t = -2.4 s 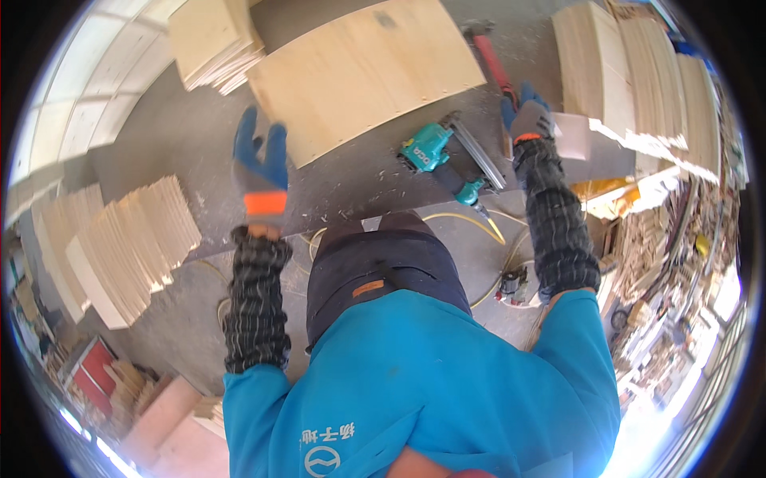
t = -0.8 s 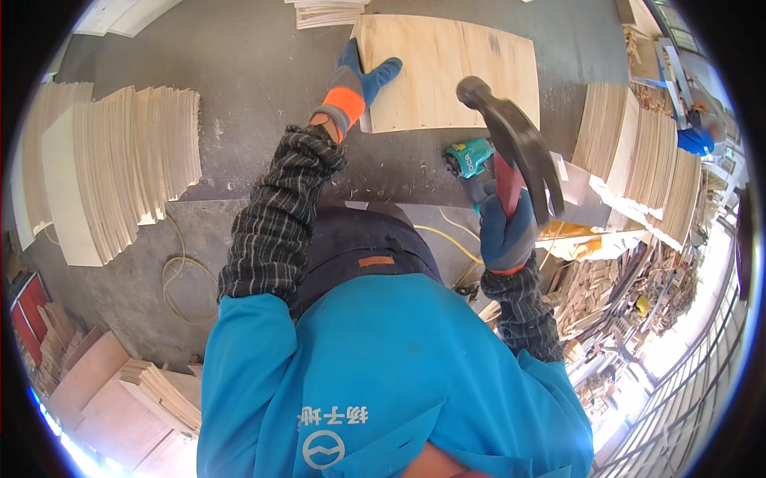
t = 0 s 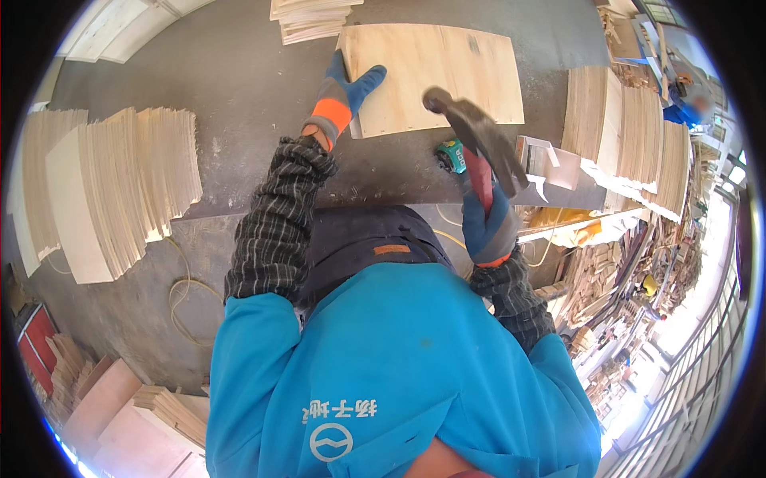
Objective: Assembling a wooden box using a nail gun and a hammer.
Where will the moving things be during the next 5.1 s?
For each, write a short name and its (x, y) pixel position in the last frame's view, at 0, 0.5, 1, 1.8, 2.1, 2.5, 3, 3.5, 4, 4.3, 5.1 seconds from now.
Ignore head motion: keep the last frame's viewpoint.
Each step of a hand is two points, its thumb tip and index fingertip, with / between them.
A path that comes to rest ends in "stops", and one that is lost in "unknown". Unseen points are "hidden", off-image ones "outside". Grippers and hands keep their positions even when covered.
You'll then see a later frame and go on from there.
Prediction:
plywood box: (433, 76) (438, 81) (445, 78) (447, 75) (451, 75) (452, 75) (458, 82) (437, 79) (435, 79) (436, 81) (444, 80)
red-handled claw hammer: (479, 170) (487, 170) (525, 160) (557, 163) (548, 163) (556, 166) (565, 176) (446, 169) (456, 165) (526, 178) (475, 163)
left hand: (386, 70)/(353, 55) (380, 67)/(356, 54) (419, 79)/(419, 51) (417, 75)/(420, 52) (418, 75)/(421, 53) (417, 75)/(420, 52) (397, 76)/(391, 44) (378, 82)/(355, 62) (382, 89)/(351, 71) (381, 124)/(360, 100) (376, 119)/(363, 95)
right hand: (471, 192)/(478, 190) (474, 191)/(486, 195) (501, 187)/(505, 190) (528, 182)/(529, 188) (521, 183)/(525, 189) (528, 184)/(529, 190) (538, 194)/(533, 198) (449, 185)/(458, 181) (455, 186)/(465, 184) (509, 195)/(501, 200) (464, 179)/(475, 179)

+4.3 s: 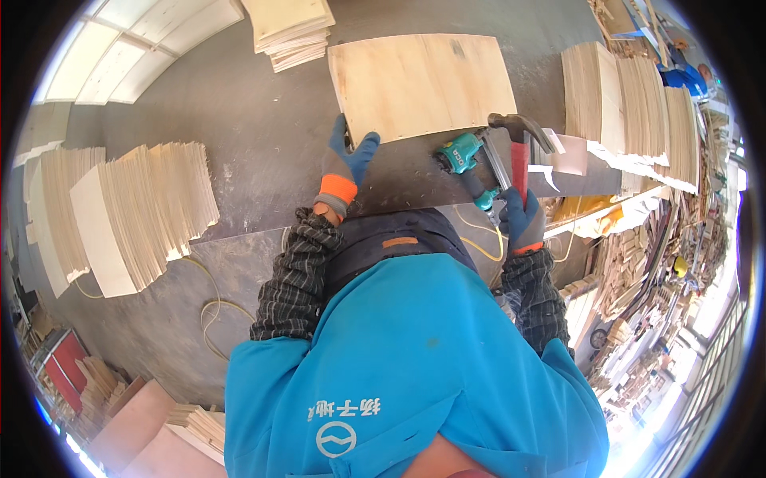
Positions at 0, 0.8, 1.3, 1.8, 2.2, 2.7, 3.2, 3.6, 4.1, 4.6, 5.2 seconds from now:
plywood box: (423, 85) (426, 83) (422, 83) (408, 82) (475, 56) (458, 74) (420, 71) (426, 68) (448, 73) (443, 62) (438, 66)
red-handled claw hammer: (519, 165) (454, 157) (546, 123) (542, 110) stops
teal pneumatic nail gun: (474, 168) (474, 168) (474, 168) (474, 168) (474, 168) (474, 168) (474, 168) (463, 161) (487, 215) (548, 197) (534, 168)
left hand: (378, 134)/(357, 114) (371, 130)/(356, 109) (359, 136)/(344, 118) (359, 134)/(337, 125) (381, 64)/(374, 56) (427, 83)/(404, 69) (384, 89)/(380, 75) (392, 85)/(390, 75) (450, 147)/(433, 105) (459, 143)/(458, 118) (461, 142)/(462, 119)
right hand: (512, 187)/(506, 194) (464, 177)/(476, 176) (543, 136)/(548, 138) (477, 95)/(483, 89) (546, 103)/(549, 97) (452, 174)/(484, 148) (461, 182)/(477, 155) (461, 186)/(481, 156) (482, 231)/(485, 211) (542, 214)/(536, 210) (529, 183)/(519, 179)

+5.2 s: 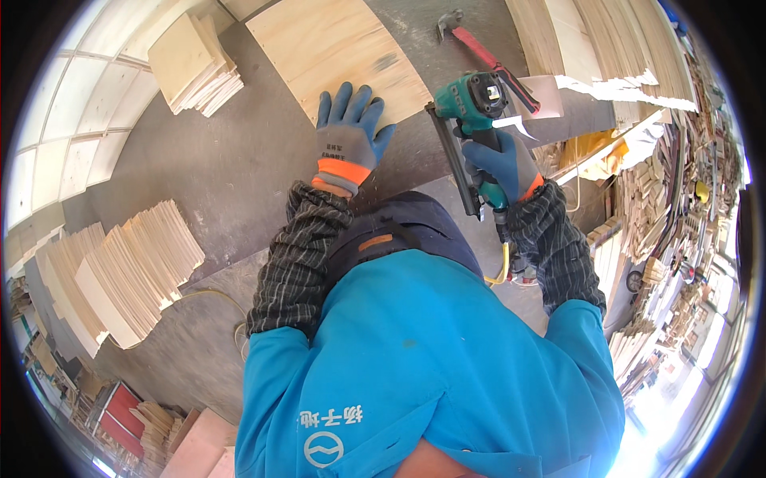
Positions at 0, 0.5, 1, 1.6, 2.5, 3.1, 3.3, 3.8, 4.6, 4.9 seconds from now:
plywood box: (337, 57) (337, 66) (338, 64) (341, 75) stops
teal pneumatic nail gun: (475, 129) (468, 124) (477, 129) (419, 149) (425, 146) (416, 153) (401, 157) (394, 158) (385, 166) (373, 170)
left hand: (391, 125)/(382, 101) (389, 124)/(381, 102) (391, 126)/(380, 103) (351, 151)/(343, 124) (354, 151)/(346, 126) (353, 151)/(345, 125) (355, 151)/(346, 124) stops
right hand: (470, 148)/(464, 146) (469, 146)/(459, 136) (482, 144)/(470, 137) (439, 166)/(431, 155) (447, 157)/(438, 146) (444, 162)/(436, 150) (430, 166)/(423, 153) (425, 168)/(419, 157) (423, 174)/(417, 161) (410, 177)/(408, 168)

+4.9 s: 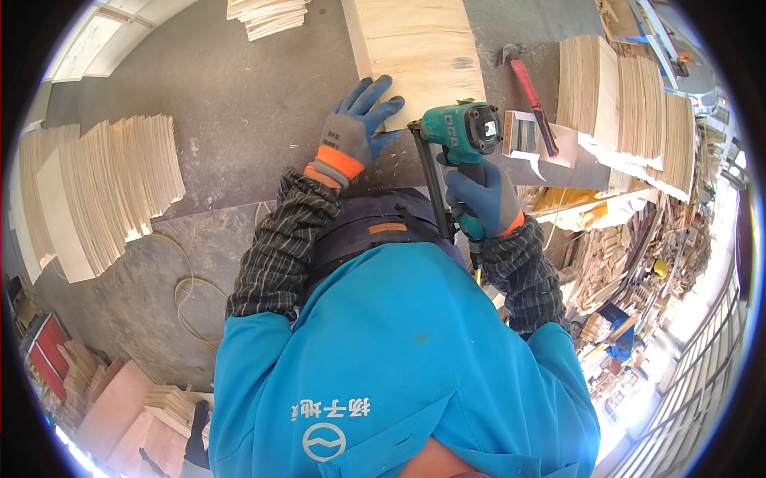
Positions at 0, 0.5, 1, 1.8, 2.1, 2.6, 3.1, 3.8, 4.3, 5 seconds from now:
plywood box: (415, 57) (412, 56) (417, 65) (450, 81) (437, 72) (434, 65) (426, 67) stops
teal pneumatic nail gun: (461, 158) (462, 158) (524, 185) (524, 203) (526, 203) (515, 163) (498, 147) (498, 148) (512, 148) (531, 151)
left hand: (396, 128)/(399, 103) (393, 127)/(398, 102) (305, 88)/(291, 60) (433, 119)/(447, 82) (430, 117)/(446, 97) (432, 111)/(445, 89) stops
right hand: (454, 175)/(446, 165) (457, 175)/(448, 164) (519, 193)/(509, 185) (519, 211)/(510, 206) (520, 211)/(510, 204) (508, 181)/(495, 176) (493, 161)/(482, 153) (493, 162)/(481, 151) (508, 159)/(494, 149) (527, 157)/(515, 150)

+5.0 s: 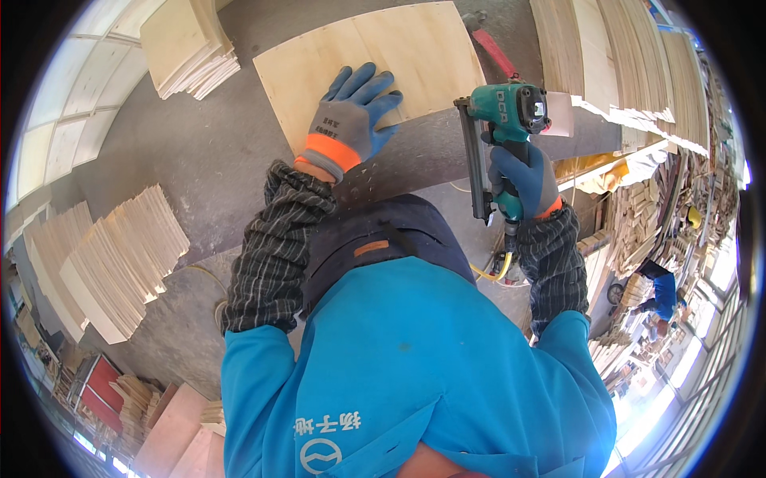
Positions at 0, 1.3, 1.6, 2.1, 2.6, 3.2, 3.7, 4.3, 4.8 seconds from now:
plywood box: (369, 72) (371, 66) (383, 53) (376, 56) stops
teal pneumatic nail gun: (505, 140) (548, 148) (515, 151) (449, 129) (447, 132) (443, 137) (423, 141) (396, 155) (393, 154)
left hand: (392, 120)/(399, 97) (398, 110)/(402, 86) (361, 119)/(358, 90) (354, 122)/(354, 99) (358, 123)/(356, 99) (359, 123)/(358, 99) (361, 123)/(359, 97) (332, 136)/(333, 103) (334, 133)/(334, 102)
right hand: (498, 150)/(488, 142) (544, 159)/(529, 152) (513, 163)/(498, 152) (443, 147)/(436, 138) (439, 148)/(432, 137) (432, 154)/(426, 143) (415, 158)/(411, 147) (387, 176)/(384, 160) (385, 173)/(383, 159)

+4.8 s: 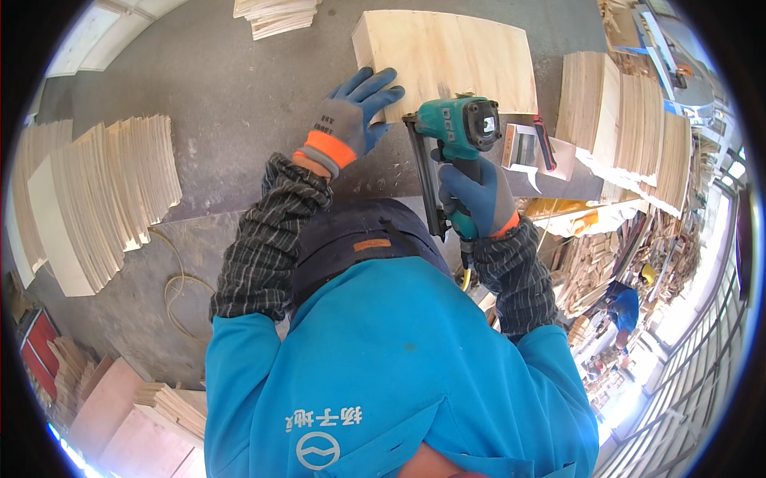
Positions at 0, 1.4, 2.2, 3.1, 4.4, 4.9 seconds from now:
teal pneumatic nail gun: (456, 155) (551, 179) (438, 79) (436, 86) (471, 106) (471, 108)
left hand: (384, 120)/(401, 92) (448, 184)/(448, 156) (409, 92)/(405, 93) (402, 83)/(405, 96) (448, 117)/(458, 118) (447, 118)/(456, 120)
right hand: (449, 169)/(439, 157) (556, 185)/(545, 190) (524, 155)/(526, 152) (508, 153)/(511, 155) (539, 151)/(536, 140) (527, 150)/(530, 142)

